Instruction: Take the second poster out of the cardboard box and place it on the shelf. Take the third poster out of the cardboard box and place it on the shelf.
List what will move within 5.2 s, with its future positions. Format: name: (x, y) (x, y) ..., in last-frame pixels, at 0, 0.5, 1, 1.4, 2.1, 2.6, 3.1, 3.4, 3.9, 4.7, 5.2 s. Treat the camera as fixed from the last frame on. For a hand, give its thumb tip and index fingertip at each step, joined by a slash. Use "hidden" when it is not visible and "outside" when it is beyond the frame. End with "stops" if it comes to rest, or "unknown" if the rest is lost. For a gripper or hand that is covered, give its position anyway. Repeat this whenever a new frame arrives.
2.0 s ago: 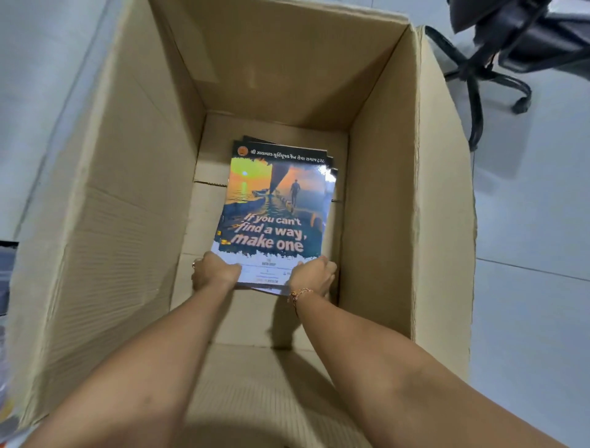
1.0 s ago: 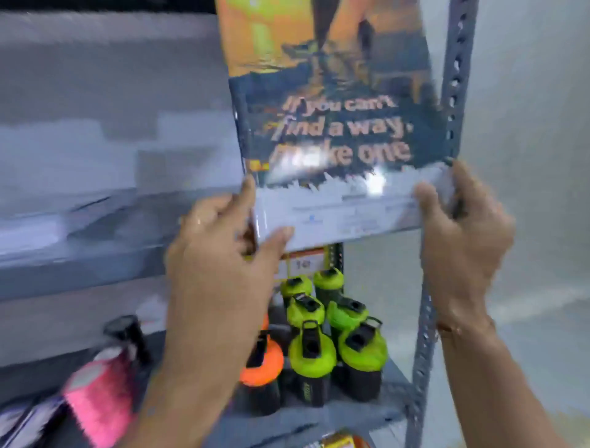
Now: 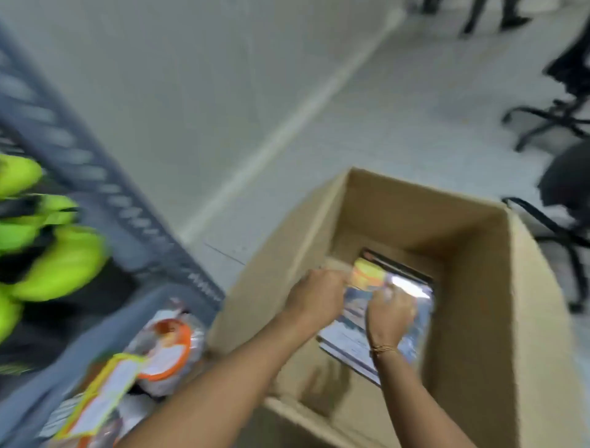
sunset poster reading "If you can't find a way, make one": (364, 309) (384, 312) (390, 293) hidden hidden hidden hidden hidden hidden hidden hidden
colourful poster reading "Present is a gift, open it": hidden hidden (367, 362) (367, 362) (367, 362) (367, 362) (385, 309) (391, 308) (317, 185) hidden hidden
left hand: (333, 288)/(342, 286) (342, 342)/(326, 330) (330, 319)/(331, 316) unknown
right hand: (380, 288)/(382, 286) (395, 362)/(410, 369) (428, 352)/(435, 342) (265, 184)/(308, 148) unknown

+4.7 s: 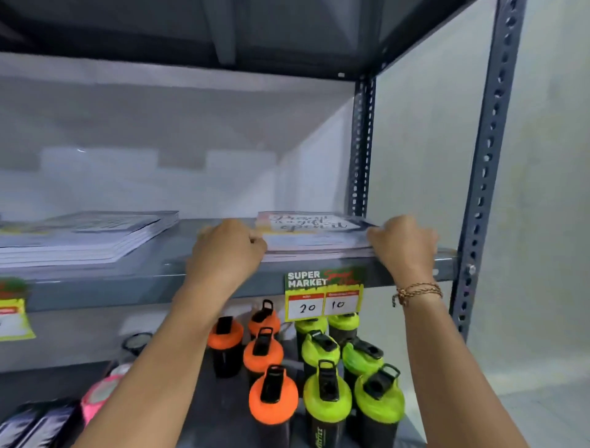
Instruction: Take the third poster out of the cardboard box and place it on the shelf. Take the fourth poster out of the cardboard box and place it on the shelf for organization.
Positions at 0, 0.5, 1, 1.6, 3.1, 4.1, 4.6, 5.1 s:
colourful poster reading "Present is a gift, open it": (312, 228) (358, 238) hidden hidden hidden hidden hidden hidden
colourful poster reading "Present is a gift, open it": outside outside outside outside (322, 220) (326, 221) stops
left hand: (255, 240)/(258, 246) outside outside outside (283, 243)/(275, 229) (279, 233)/(270, 220) (274, 237)/(262, 219) (270, 238)/(257, 221)
right hand: (379, 227)/(379, 243) outside outside outside (356, 239)/(362, 237) (371, 237)/(369, 229) (372, 242)/(377, 231) (378, 242)/(385, 228)

